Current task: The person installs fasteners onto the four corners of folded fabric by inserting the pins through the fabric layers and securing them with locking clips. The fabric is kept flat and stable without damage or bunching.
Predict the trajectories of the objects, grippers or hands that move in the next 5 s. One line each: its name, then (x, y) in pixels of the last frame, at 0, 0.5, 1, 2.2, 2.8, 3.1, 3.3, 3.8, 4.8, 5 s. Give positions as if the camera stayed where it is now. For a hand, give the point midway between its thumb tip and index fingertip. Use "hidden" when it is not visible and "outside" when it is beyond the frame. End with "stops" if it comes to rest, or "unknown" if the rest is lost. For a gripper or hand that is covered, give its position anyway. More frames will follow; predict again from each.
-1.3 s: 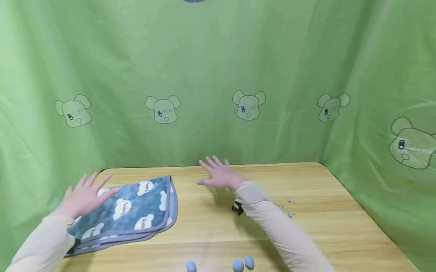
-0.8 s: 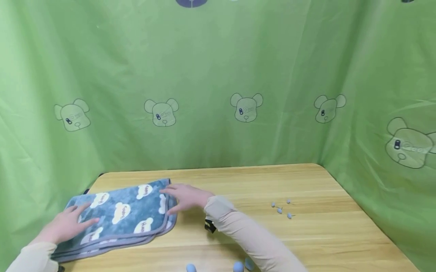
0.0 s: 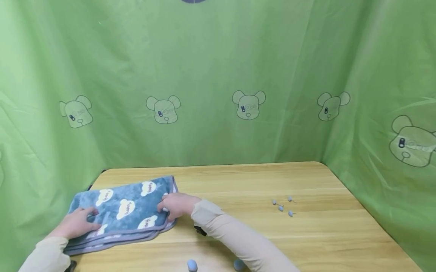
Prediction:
blue bear-print folded blanket: (124, 212) (136, 212) (158, 208) (205, 205) (216, 206) stops
left hand: (113, 218) (127, 217) (150, 212) (196, 207) (207, 207) (205, 203) (209, 201) (236, 208) (248, 221) (248, 216)
right hand: (176, 215) (189, 216) (211, 215) (257, 213) (269, 215) (270, 209) (274, 197) (286, 200) stops

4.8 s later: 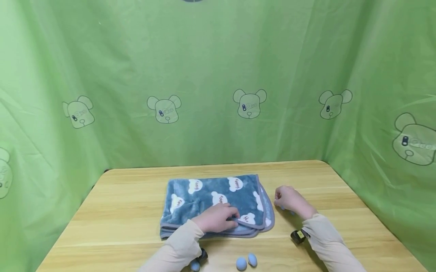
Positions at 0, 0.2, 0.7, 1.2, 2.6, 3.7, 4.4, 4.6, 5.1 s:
small blue fastener pin: (276, 199) (276, 199) (269, 187) (239, 200) (237, 200) (237, 199) hidden hidden hidden
left hand: (249, 221) (249, 215) (242, 194) (234, 187) (245, 193) (248, 196) (248, 200) (246, 200) (262, 229)
right hand: (287, 201) (286, 201) (279, 187) (249, 199) (248, 199) (252, 193) stops

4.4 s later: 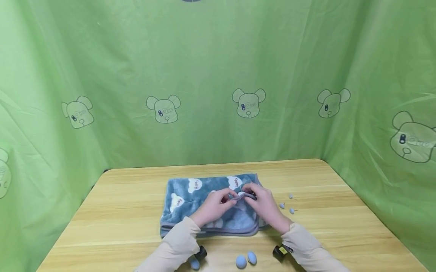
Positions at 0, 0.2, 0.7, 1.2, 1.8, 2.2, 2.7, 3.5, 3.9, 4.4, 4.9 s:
round blue locking cap: (252, 258) (252, 258) (252, 258) (252, 258) (252, 257) (249, 238) (235, 188) (235, 184) (235, 186) (237, 187) (238, 189)
left hand: (248, 198) (246, 198) (262, 227) (268, 259) (266, 260) (263, 238) (249, 187) (247, 182) (248, 183) (249, 185) (249, 188)

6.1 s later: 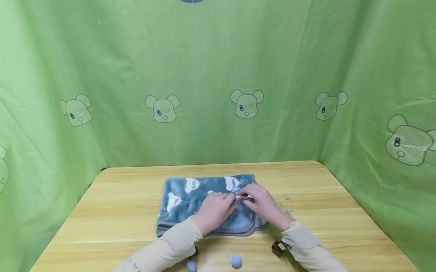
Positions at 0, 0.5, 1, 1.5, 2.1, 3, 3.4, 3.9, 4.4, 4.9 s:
small blue fastener pin: (287, 196) (287, 196) (287, 196) (287, 196) (287, 196) (287, 197) (287, 198) (287, 198) (277, 187) (245, 190)
left hand: (245, 201) (246, 197) (221, 175) (205, 187) (215, 183) (245, 229) (245, 227) (243, 217) (236, 195) (230, 186)
right hand: (249, 196) (250, 193) (265, 174) (284, 170) (297, 178) (299, 198) (300, 198) (299, 198) (286, 188) (257, 191)

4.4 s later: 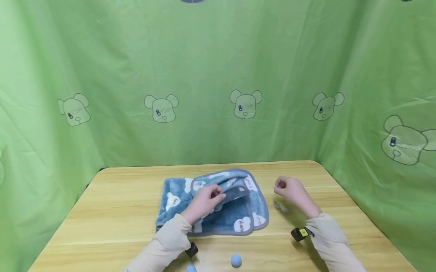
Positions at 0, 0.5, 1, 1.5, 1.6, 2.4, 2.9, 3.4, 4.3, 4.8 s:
small blue fastener pin: (276, 187) (245, 190) (230, 196) (231, 196) (231, 196) (230, 195) (230, 195) hidden hidden hidden
left hand: (235, 195) (230, 185) (230, 184) (233, 187) (233, 187) (236, 190) (237, 192) (238, 193) (237, 192) (250, 245)
right hand: (284, 187) (256, 190) (241, 195) (242, 195) (242, 195) (243, 190) stops

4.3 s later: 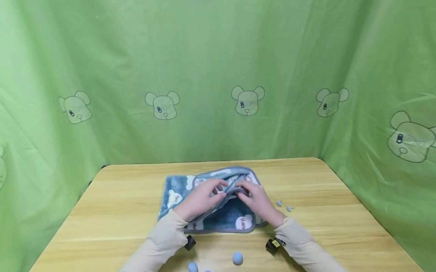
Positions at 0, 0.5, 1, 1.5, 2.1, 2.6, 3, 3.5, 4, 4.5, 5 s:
round blue locking cap: (238, 258) (238, 258) (237, 260) (241, 250) (229, 187) (222, 175) (226, 183) (227, 186) (228, 187) stops
left hand: (238, 190) (252, 244) (250, 261) (254, 251) (244, 188) (235, 175) (238, 182) (239, 185) (239, 186) (240, 189) (239, 179)

